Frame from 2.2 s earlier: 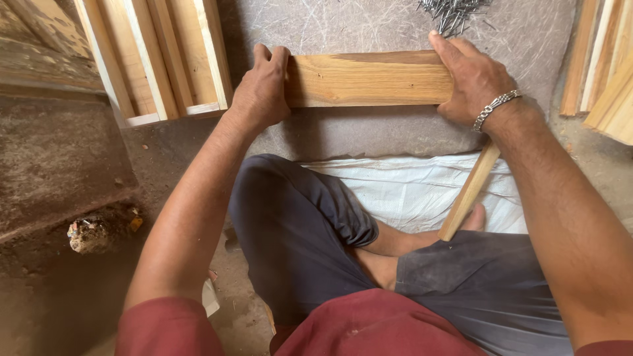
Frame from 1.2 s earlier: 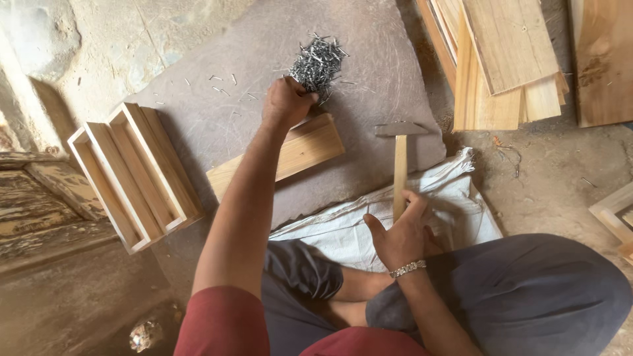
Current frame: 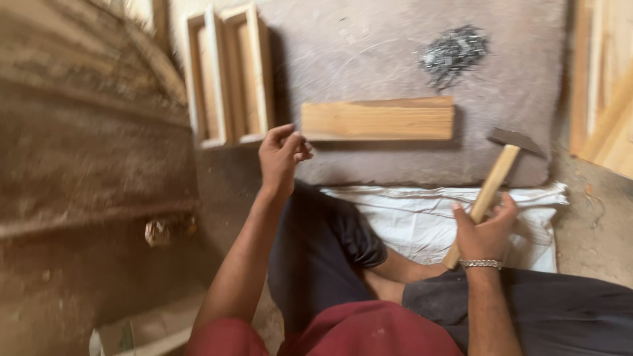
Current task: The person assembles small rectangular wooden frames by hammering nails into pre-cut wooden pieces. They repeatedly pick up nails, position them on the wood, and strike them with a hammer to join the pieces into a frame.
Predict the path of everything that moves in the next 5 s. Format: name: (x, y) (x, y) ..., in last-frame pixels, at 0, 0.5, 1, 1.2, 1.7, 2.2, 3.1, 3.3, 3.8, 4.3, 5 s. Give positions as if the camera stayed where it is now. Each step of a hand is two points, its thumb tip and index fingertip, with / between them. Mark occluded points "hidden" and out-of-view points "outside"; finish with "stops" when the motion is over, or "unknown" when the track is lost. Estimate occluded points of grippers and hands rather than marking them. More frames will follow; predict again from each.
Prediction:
flat wooden plank with dark edge streak: (378, 120) (390, 117) (391, 117) (392, 114) (387, 115) (396, 111) (385, 139) (381, 164) (372, 173) stops
open rectangular wooden frame: hidden hidden hidden hidden hidden hidden (391, 109) (391, 109) (391, 108) (392, 91) (409, 65)
wooden-handled hammer: (494, 184) (495, 200) (495, 200) (495, 200) (495, 200) (495, 200) (495, 200) (495, 200) (495, 181) (525, 187) (472, 97)
left hand: (298, 136)/(296, 128) (306, 145)/(309, 125) (308, 143)/(311, 123) (312, 142)/(312, 123) (309, 143)/(312, 126) (323, 132)/(325, 127) (397, 167)/(409, 120) (397, 198)/(399, 145) (416, 133)/(420, 78) (420, 116)/(385, 61) (426, 104)/(378, 43)
right hand: (453, 209)/(502, 199) (460, 131)/(477, 122) (455, 125)/(458, 123) (457, 124)/(462, 121) (456, 124)/(459, 119) (454, 206)/(466, 193) (533, 205)/(538, 189) (528, 203)/(532, 190) (471, 199)/(513, 190) (497, 219)/(546, 181) (470, 183)/(491, 112)

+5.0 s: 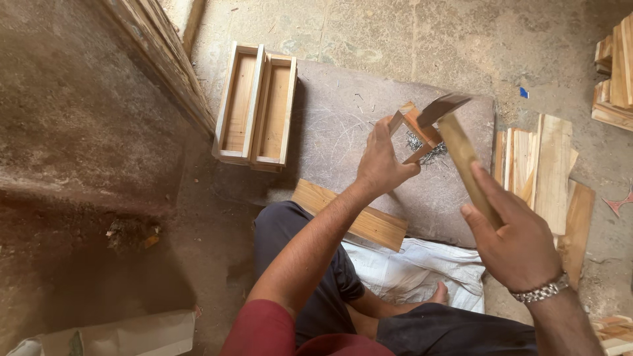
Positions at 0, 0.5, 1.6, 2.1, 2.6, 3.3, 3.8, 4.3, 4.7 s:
flat wooden plank with dark edge streak: (354, 218) (354, 218) (354, 218) (354, 218) (344, 225) (352, 186) (353, 184) (362, 182) (359, 178)
open rectangular wooden frame: (409, 138) (413, 135) (411, 136) (354, 176) (353, 183) hidden hidden hidden hidden
wooden-handled hammer: (465, 161) (474, 159) (488, 169) (450, 244) (437, 248) (438, 254) stops
left hand: (415, 168)/(392, 118) (416, 167)/(394, 116) (415, 164)/(392, 116) (375, 194)/(389, 167) (335, 244)/(353, 208) (343, 205)/(356, 167) (310, 180)/(292, 164) (298, 178)/(300, 166) (295, 189)/(307, 143)
right hand: (464, 216)/(478, 172) (468, 214)/(483, 170) (475, 221)/(503, 180) (438, 251)/(458, 234) (423, 255)/(453, 241) (426, 265)/(453, 252) (386, 216)/(414, 204) (395, 211)/(403, 202) (396, 215)/(409, 164)

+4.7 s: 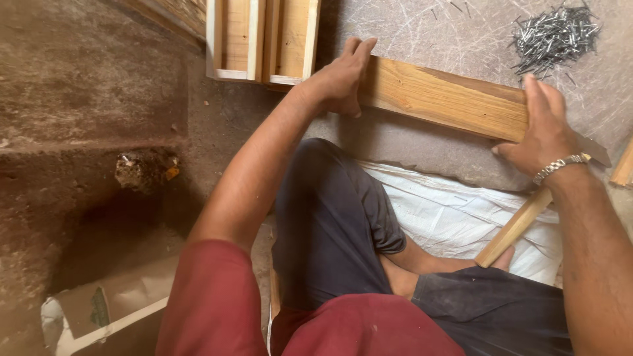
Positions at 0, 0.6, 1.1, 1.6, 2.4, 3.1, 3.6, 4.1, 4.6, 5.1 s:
flat wooden plank with dark edge streak: (443, 98) (441, 98) (438, 104) (431, 104) stops
wooden-handled hammer: (527, 214) (527, 214) (527, 214) (527, 214) (554, 194) (553, 202) (556, 200) (556, 199) (557, 199) (547, 199)
small metal nail: hidden hidden hidden hidden hidden hidden (454, 209) (519, 117) (525, 121) (523, 122)
left hand: (348, 110)/(368, 38) (346, 107)/(368, 45) (369, 101)/(364, 99) (386, 111)/(370, 94) (460, 233)/(462, 223) (465, 185)/(454, 184) (462, 214)/(462, 211) (520, 120)/(521, 115) (518, 121)/(522, 120) (519, 124)/(519, 121)
right hand: (490, 153)/(535, 72) (502, 154)/(516, 72) (476, 148)/(541, 115) (518, 206)/(588, 174) (540, 226)/(600, 210) (565, 231)/(567, 212) (563, 226)/(561, 206) (566, 225)/(558, 206) (564, 219)/(566, 199) (544, 216)/(563, 197)

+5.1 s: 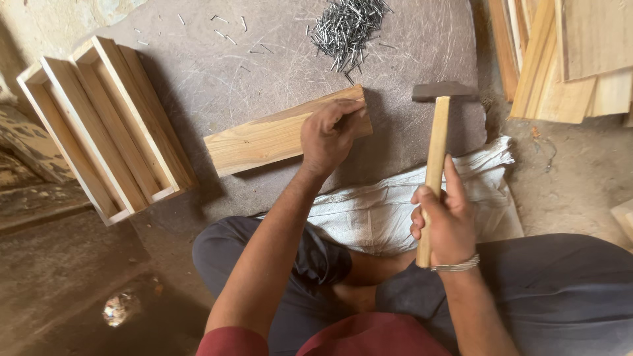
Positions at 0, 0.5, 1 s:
wooden-handled hammer: (435, 160) (396, 157) (404, 157)
left hand: (361, 112)/(359, 109) (363, 118)/(336, 71) (365, 119)/(331, 70)
right hand: (421, 188)/(443, 154) (394, 209)/(403, 171) (399, 211)/(410, 175)

